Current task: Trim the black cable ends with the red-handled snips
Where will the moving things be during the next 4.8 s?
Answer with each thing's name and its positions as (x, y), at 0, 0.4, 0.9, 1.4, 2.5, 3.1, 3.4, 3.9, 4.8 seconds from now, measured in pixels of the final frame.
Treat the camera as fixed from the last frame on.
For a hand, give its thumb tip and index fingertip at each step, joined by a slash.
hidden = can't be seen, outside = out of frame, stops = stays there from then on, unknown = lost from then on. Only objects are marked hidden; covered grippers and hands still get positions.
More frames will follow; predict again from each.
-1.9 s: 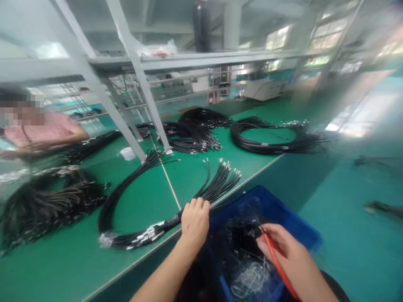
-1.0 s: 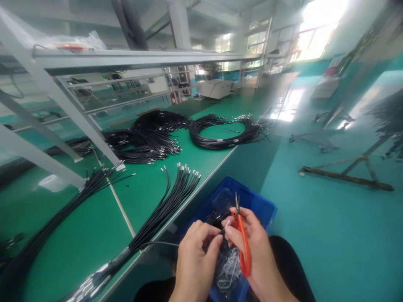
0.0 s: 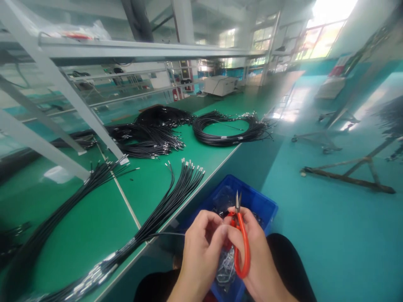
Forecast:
red-handled snips: (241, 231) (242, 230) (238, 228) (237, 227) (230, 253) (231, 252) (237, 251) (235, 251) (247, 234)
black cable: (169, 234) (165, 236) (157, 237) (161, 237) (157, 236) (162, 234) (163, 233) stops
left hand: (225, 226)/(224, 228) (223, 223)/(221, 229) (205, 225)/(215, 225) (217, 233)/(218, 238) (206, 220)/(206, 223) (212, 225)/(213, 228) (212, 224)/(216, 221) (213, 225)/(218, 225) (220, 228)/(223, 234)
right hand: (224, 222)/(232, 211) (226, 221)/(230, 213) (226, 218)/(227, 212) (221, 219)/(227, 207) (214, 259)/(216, 244) (209, 246)/(214, 243) (222, 252)/(222, 249) (218, 248)/(218, 246) (226, 222)/(236, 211)

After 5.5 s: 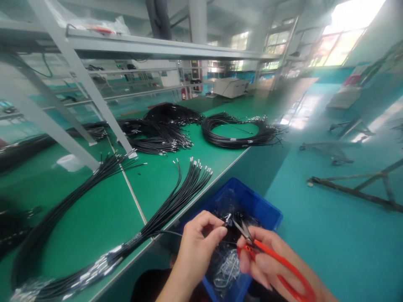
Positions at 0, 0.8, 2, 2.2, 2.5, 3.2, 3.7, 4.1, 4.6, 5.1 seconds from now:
red-handled snips: (264, 256) (255, 254) (255, 261) (255, 260) (253, 257) (252, 244) (249, 235) (248, 235) (261, 243) (218, 234)
black cable: (170, 232) (170, 231) (167, 235) (168, 235) (169, 233) (166, 236) (165, 237) (166, 236) (170, 230) (150, 241)
left hand: (224, 228)/(224, 234) (224, 228)/(222, 234) (226, 235)/(221, 241) (225, 233)/(221, 239) (223, 230)/(222, 237) (221, 229)/(219, 235) (219, 227)/(222, 235) (219, 227)/(219, 236) (215, 224)/(217, 229) (191, 230)/(194, 232)
right hand: (250, 262)/(241, 245) (235, 255)/(233, 251) (241, 266)/(234, 256) (242, 258)/(234, 254) (242, 258)/(233, 255) (244, 249)/(240, 227) (243, 239)/(240, 219) (243, 237)/(239, 220) (250, 230)/(254, 215) (213, 228)/(212, 219)

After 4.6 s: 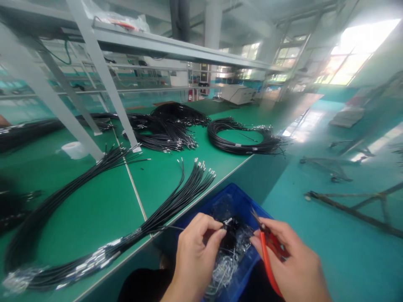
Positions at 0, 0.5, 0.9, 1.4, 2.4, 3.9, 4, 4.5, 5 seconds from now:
red-handled snips: (264, 250) (217, 237) (228, 241) (270, 239) (256, 247) (255, 242) (258, 242) (258, 244) (245, 247)
black cable: (173, 227) (150, 237) hidden hidden hidden hidden hidden hidden hidden
black cable: hidden hidden (178, 216) (174, 229) (177, 230) (173, 230) stops
left hand: (219, 227)/(221, 232) (192, 230)/(194, 232) (169, 214)/(172, 216) (242, 229)/(248, 231) (239, 233)/(234, 239) (225, 242)/(233, 234) (228, 241)/(232, 245) (233, 239)/(230, 243) (232, 240)/(231, 238)
right hand: (253, 236)/(257, 221) (213, 230)/(212, 222) (221, 232)/(223, 225) (250, 223)/(255, 214) (238, 232)/(244, 223) (241, 226)/(241, 220) (241, 225)/(244, 216) (238, 228)/(248, 217) (236, 235)/(239, 226)

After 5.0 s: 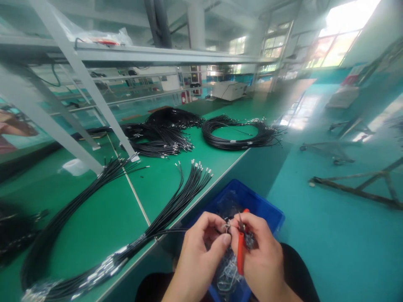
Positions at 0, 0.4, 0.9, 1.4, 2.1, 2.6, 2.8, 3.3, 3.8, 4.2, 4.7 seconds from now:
red-handled snips: (242, 240) (243, 241) (240, 240) (238, 258) (244, 254) (248, 256) (248, 253) (264, 249) (259, 240) (267, 254) (265, 261)
black cable: (173, 231) (165, 232) (170, 232) (169, 232) (176, 229) (175, 230) (175, 228) (179, 229) (182, 231) (173, 233) (173, 232)
left hand: (230, 234)/(229, 232) (215, 229)/(220, 229) (224, 232)/(226, 237) (218, 225)/(221, 225) (225, 227)/(229, 229) (225, 226)/(228, 230) (225, 227)/(229, 231) (228, 228)/(231, 233) (232, 232)/(236, 242) (230, 228)/(226, 234) (231, 231)/(224, 235)
right hand: (234, 229)/(235, 221) (236, 231)/(237, 222) (231, 230)/(233, 222) (221, 264)/(224, 254) (227, 248)/(229, 246) (234, 253)/(232, 253) (234, 248)/(232, 250) (243, 243)/(249, 229) (238, 227)/(249, 217) (256, 257)/(243, 241) (254, 259)/(241, 254)

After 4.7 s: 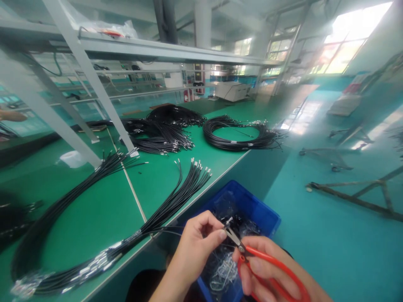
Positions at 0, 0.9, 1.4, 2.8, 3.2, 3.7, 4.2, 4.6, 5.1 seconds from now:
red-handled snips: (261, 263) (260, 256) (259, 258) (256, 248) (248, 236) (245, 252) (251, 257) (247, 253) (238, 237)
black cable: (169, 230) (170, 229) (168, 231) (168, 229) (168, 232) (164, 233) (164, 231) (166, 229) (176, 242)
left hand: (228, 232)/(221, 236) (224, 230)/(220, 235) (225, 229)/(219, 235) (224, 231)/(218, 237) (223, 233)/(223, 243) (219, 229)/(217, 238) (218, 230)/(214, 236) (217, 227)/(214, 233) (228, 261)/(230, 260)
right hand: (249, 261)/(236, 256) (244, 249)/(234, 248) (251, 257)/(238, 257) (238, 255)/(239, 233) (228, 223)/(236, 212) (231, 241)/(233, 223) (239, 267)/(228, 256) (230, 265)/(230, 254) (229, 228)/(231, 217)

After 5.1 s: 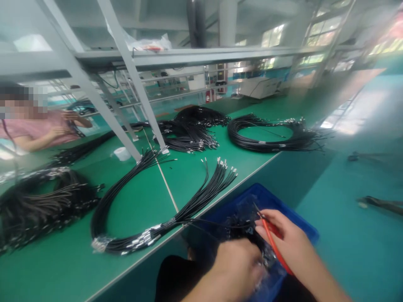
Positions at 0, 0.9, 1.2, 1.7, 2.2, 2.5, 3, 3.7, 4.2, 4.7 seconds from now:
red-handled snips: (269, 237) (238, 229) (227, 261) (275, 236) (308, 240) (301, 237) (283, 239) (279, 235) (280, 229) (274, 237)
black cable: hidden (207, 209) (214, 217) (198, 222) (211, 224) (209, 224) (204, 220) (196, 220) (200, 221) (200, 221)
left hand: (257, 259)/(259, 258) (200, 216)/(202, 217) (200, 224)/(205, 221) (254, 219)/(258, 218) (271, 236)/(273, 248) (269, 236)/(270, 247) (263, 226)/(264, 230) (245, 219)/(247, 217) (254, 229)/(255, 234) (255, 229)/(254, 234)
right hand: (258, 226)/(260, 216) (237, 229)/(233, 218) (227, 267)/(223, 258) (260, 218)/(266, 212) (284, 224)/(291, 214) (278, 220)/(286, 212) (264, 224)/(270, 216) (266, 220)/(267, 212) (259, 215)/(267, 206) (260, 221)/(266, 211)

